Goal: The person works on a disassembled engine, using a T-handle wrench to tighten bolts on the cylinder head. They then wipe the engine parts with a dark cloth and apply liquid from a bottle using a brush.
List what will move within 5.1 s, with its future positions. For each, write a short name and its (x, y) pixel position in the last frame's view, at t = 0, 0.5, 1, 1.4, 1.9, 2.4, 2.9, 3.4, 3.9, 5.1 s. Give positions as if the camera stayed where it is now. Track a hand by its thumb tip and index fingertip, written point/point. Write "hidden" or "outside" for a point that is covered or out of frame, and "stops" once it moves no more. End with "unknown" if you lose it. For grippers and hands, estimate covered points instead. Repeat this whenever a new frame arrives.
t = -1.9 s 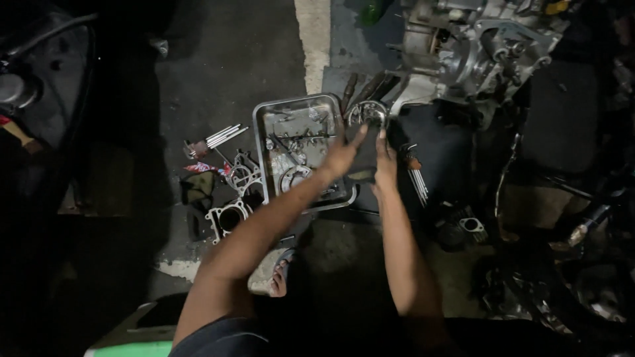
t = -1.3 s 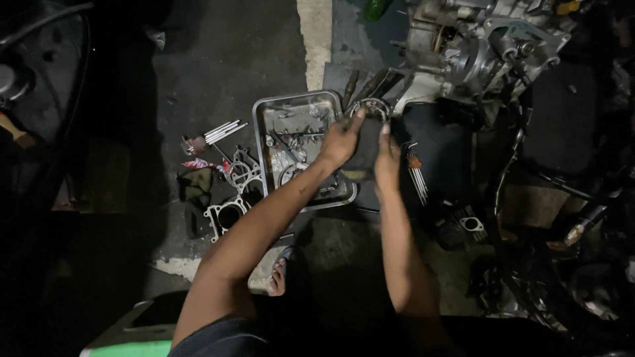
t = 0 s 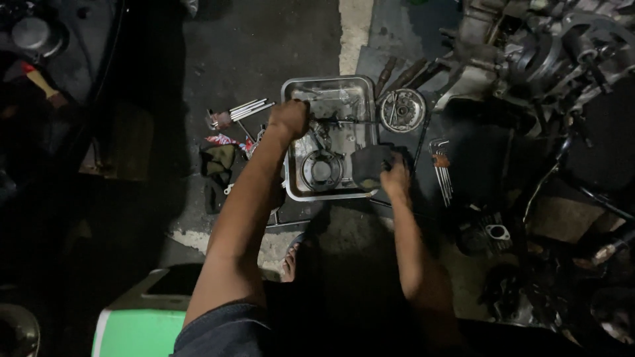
clear plastic bottle with red cap: outside outside outside outside outside outside outside (285, 73) (239, 76) (209, 76)
small dark metal part: (304, 106) (327, 90) (356, 70) (300, 75) (265, 85) (241, 105) (267, 72) (277, 69) (289, 65) hidden
left hand: (304, 118)/(299, 117) (329, 106)/(325, 108) (356, 63)/(353, 68) (304, 75)/(303, 72) (268, 82)/(267, 83) (247, 113)/(243, 111) (273, 70)/(271, 65) (299, 98)/(271, 52) (254, 90)/(210, 61) (228, 83)/(187, 63)
right hand: (382, 164)/(391, 154) (375, 145)/(383, 135) (383, 74)/(386, 54) (390, 22)/(395, 2) outside outside outside (283, 40)/(279, 23) (275, 77)/(279, 59) (366, 134)/(357, 118)

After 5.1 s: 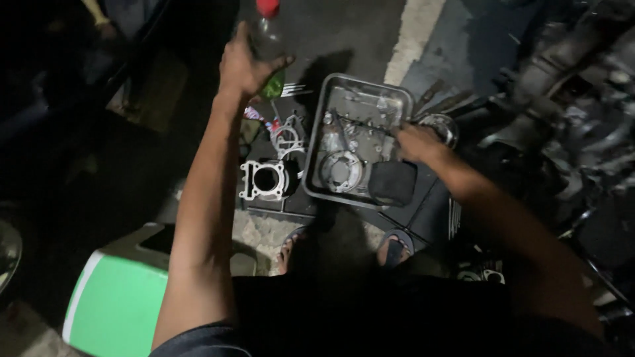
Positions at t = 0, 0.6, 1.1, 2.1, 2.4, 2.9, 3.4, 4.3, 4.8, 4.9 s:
clear plastic bottle with red cap: (269, 48) (245, 42) (238, 50) (242, 61) (255, 56) (254, 20) (452, 79) outside outside outside
wooden brush with red tip: (97, 14) (97, 14) (97, 14) outside outside outside outside outside outside outside
left hand: (287, 62)/(252, 28) (269, 45)/(226, 8) (260, 60)/(219, 27) (235, 83)/(230, 80) (247, 80)/(242, 76) (276, 39)/(245, 9) (450, 101)/(485, 51) outside outside outside
right hand: (400, 151)/(395, 132) (399, 150)/(394, 138) (352, 101)/(349, 97) (110, 34)/(115, 26) (137, 19)/(131, 9) outside (470, 84)/(475, 57) (590, 286)/(584, 277) (631, 339)/outside (634, 337)/outside

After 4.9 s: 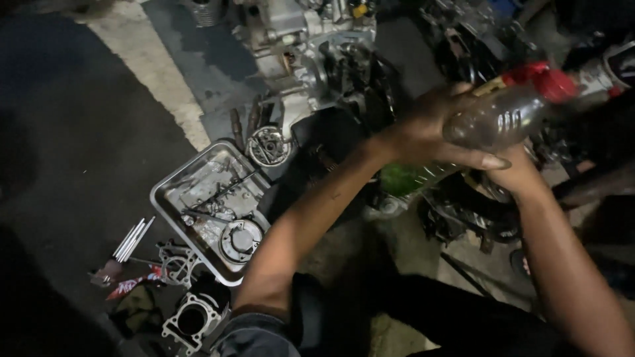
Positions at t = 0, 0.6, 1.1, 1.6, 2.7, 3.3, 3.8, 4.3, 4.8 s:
clear plastic bottle with red cap: (476, 127) (442, 122) (319, 158) (275, 170) (269, 156) (268, 157) (290, 158) stops
wooden brush with red tip: (494, 85) (472, 105) (428, 132) (387, 147) (377, 147) (381, 144) (384, 137) (375, 131) (379, 137)
left hand: (492, 168)/(515, 100) (467, 164)/(450, 94) (347, 179)/(325, 140) (293, 192)/(285, 148) (273, 160)/(287, 138) (276, 169)/(284, 136) (311, 169)/(288, 138) (305, 167)/(286, 137) (306, 168)/(282, 137)
right hand: (445, 146)/(446, 131) (441, 121)/(439, 118) (418, 136)/(416, 122) (381, 144)/(375, 138) (374, 144)/(368, 139) (380, 140)/(372, 135) (373, 140)/(373, 121) (368, 133)/(365, 115) (369, 138)/(367, 122)

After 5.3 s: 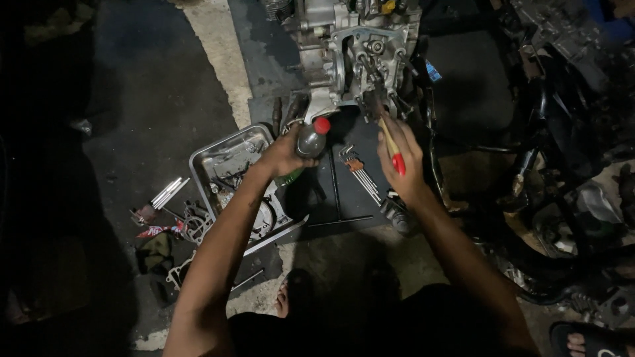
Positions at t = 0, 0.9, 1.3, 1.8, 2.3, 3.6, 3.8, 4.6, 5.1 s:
clear plastic bottle with red cap: (306, 150) (303, 148) (304, 148) (306, 151) (303, 151) (305, 156) (305, 152) (323, 153) (321, 154)
left hand: (315, 164)/(304, 133) (311, 164)/(303, 132) (314, 165)/(304, 133) (313, 165)/(305, 133) (311, 165)/(303, 133) (312, 171)/(304, 133) (305, 138)/(300, 130) (320, 134)/(323, 132) (325, 173)/(314, 134)

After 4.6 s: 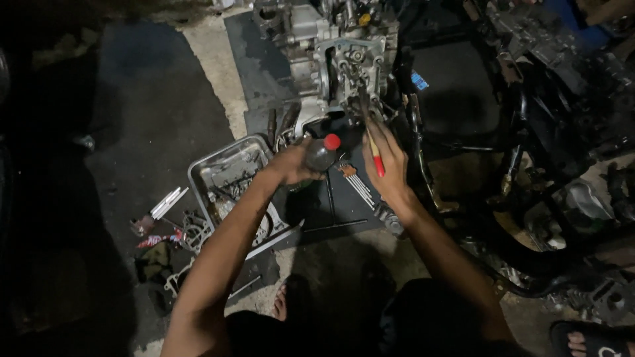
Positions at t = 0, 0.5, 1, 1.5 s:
left hand: (314, 141)/(318, 139) (319, 178)/(308, 140) (313, 149)/(312, 139) (314, 166)/(310, 143)

